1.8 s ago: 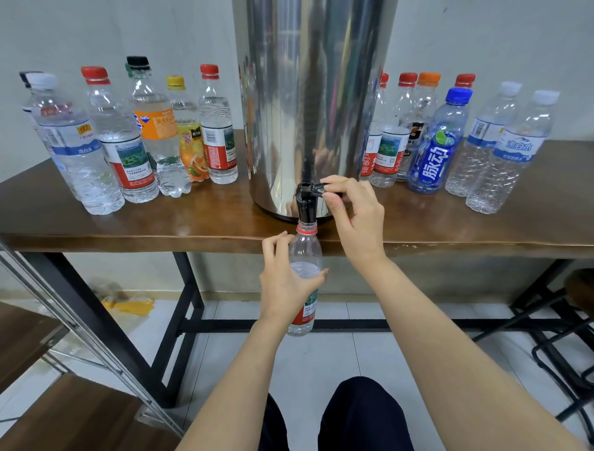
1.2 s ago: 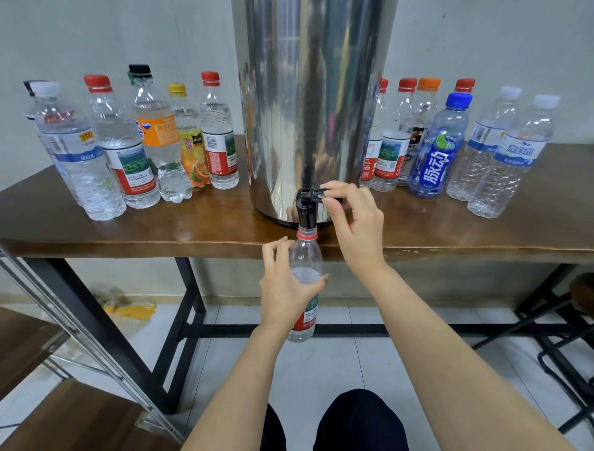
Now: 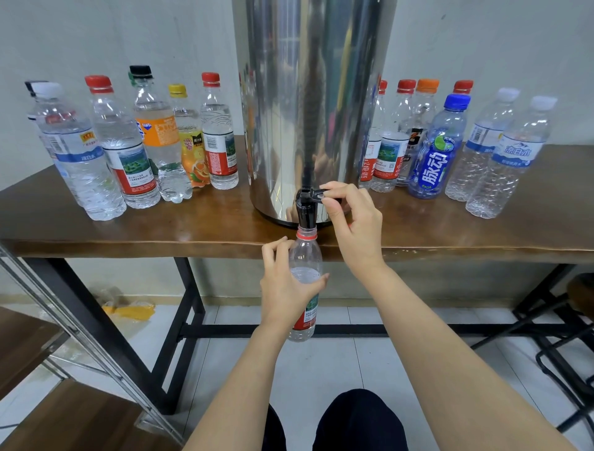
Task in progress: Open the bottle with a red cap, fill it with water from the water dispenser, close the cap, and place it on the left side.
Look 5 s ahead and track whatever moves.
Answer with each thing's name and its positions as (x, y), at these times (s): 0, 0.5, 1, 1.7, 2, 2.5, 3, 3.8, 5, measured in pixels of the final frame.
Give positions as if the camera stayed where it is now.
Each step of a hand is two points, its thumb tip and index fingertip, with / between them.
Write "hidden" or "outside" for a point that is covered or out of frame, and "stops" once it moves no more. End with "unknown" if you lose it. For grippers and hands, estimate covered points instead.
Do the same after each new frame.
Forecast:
right hand: (330, 194)/(323, 196) (329, 195)/(323, 197) (329, 196)/(324, 197) (329, 196)/(323, 196) (328, 196)/(323, 197) (328, 196)/(323, 198) (317, 209)/(324, 206) stops

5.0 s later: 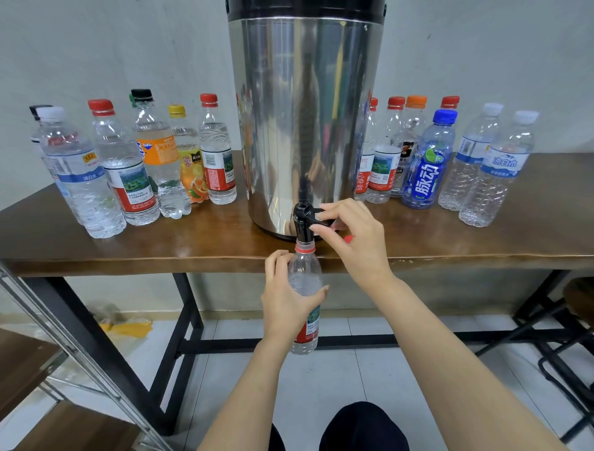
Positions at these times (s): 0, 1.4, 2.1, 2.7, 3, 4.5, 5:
clear water bottle with red and green label: (305, 300) (306, 300) (306, 300) (305, 300) (305, 300) (295, 316) (246, 312)
red bottle cap: (348, 239) (348, 239) hidden hidden hidden (347, 227) (254, 219)
black dispenser tap lever: (317, 217) (318, 216) (303, 206) (301, 192) stops
left hand: (329, 286)/(298, 256) (329, 289)/(299, 257) (329, 289)/(300, 259) (328, 289)/(300, 259) (328, 288)/(299, 258) (321, 309)/(300, 276) (277, 307)/(241, 261)
right hand: (315, 224)/(320, 219) (320, 223)/(318, 217) (299, 199)/(304, 202) (285, 185)/(289, 189) (286, 182)/(286, 187) (338, 232)/(339, 218) (258, 229)/(235, 206)

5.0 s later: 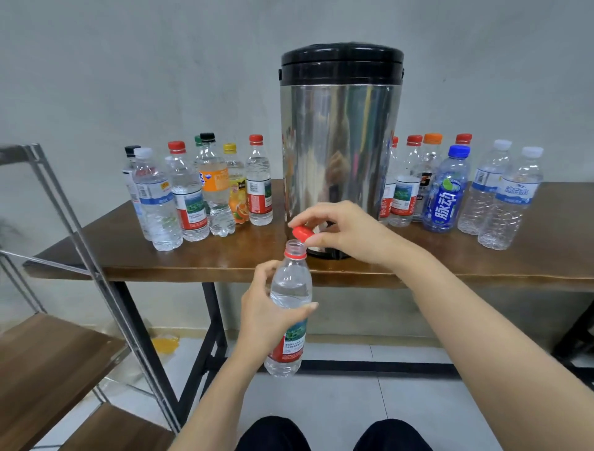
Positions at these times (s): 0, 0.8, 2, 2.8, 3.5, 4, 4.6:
clear water bottle with red and green label: (291, 312) (246, 321) (218, 204) (247, 194) stops
red bottle cap: (303, 233) (250, 253) (203, 143) (242, 147) (239, 143) stops
left hand: (316, 308)/(287, 268) (276, 317)/(246, 276) (238, 190)/(204, 169) (223, 231)/(217, 223) (224, 231)/(218, 226) (268, 263)/(274, 257) (413, 252)/(410, 246)
right hand: (304, 242)/(288, 223) (247, 260)/(241, 246) (212, 246)/(233, 204) (236, 220)/(266, 203) (240, 219)/(263, 204) (285, 269)/(285, 271) (440, 263)/(440, 255)

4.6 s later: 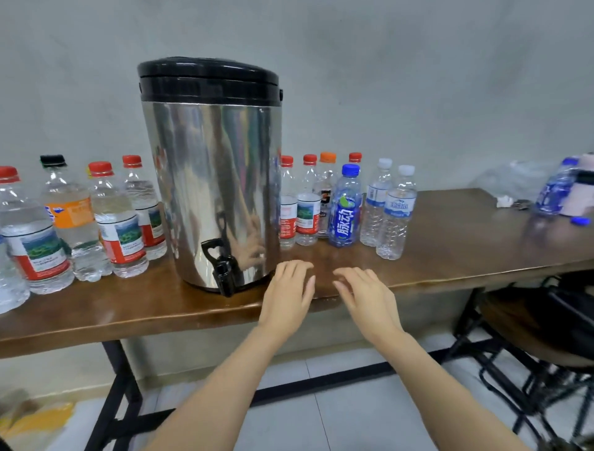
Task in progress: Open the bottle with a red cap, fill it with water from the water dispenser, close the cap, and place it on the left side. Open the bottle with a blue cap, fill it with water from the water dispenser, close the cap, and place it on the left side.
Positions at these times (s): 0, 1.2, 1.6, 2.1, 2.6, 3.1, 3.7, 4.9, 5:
blue sports drink bottle: (345, 208) (343, 212) (333, 228) (325, 238) (323, 246) (302, 285) (265, 316) (243, 363) (240, 355)
blue bottle cap: (351, 169) (347, 172) (346, 183) (333, 189) (332, 194) (315, 224) (268, 266) (246, 302) (246, 302)
left hand: (311, 277)/(309, 268) (324, 255)/(312, 243) (332, 252)/(301, 229) (336, 257)/(306, 225) (339, 267)/(307, 235) (327, 302)/(289, 263) (283, 339)/(252, 299) (256, 374)/(231, 338) (253, 366)/(226, 330)
right hand: (337, 284)/(337, 276) (334, 188)/(343, 167) (333, 187)/(340, 167) (319, 190)/(320, 180) (328, 197)/(315, 180) (294, 232)/(299, 224) (272, 267)/(265, 252) (226, 332)/(243, 297) (222, 327)/(240, 292)

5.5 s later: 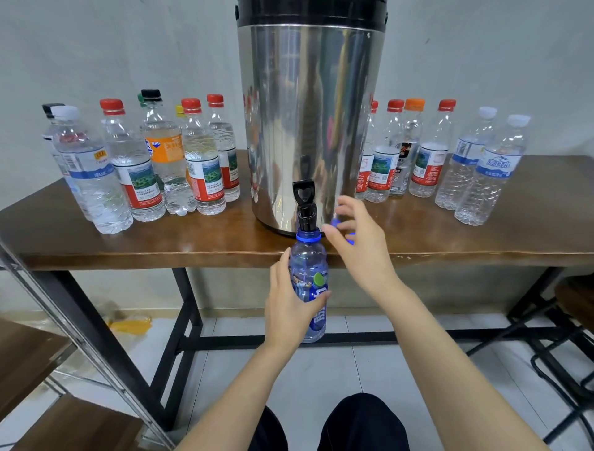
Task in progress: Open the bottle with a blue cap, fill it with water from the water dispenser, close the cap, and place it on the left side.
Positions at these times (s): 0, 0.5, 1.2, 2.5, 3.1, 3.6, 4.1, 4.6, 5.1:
black dispenser tap lever: (303, 192) (304, 190) (311, 218) (319, 209) stops
right hand: (321, 225)/(335, 196) (312, 194)/(305, 169) (317, 231)/(320, 224) (322, 214)/(323, 214) stops

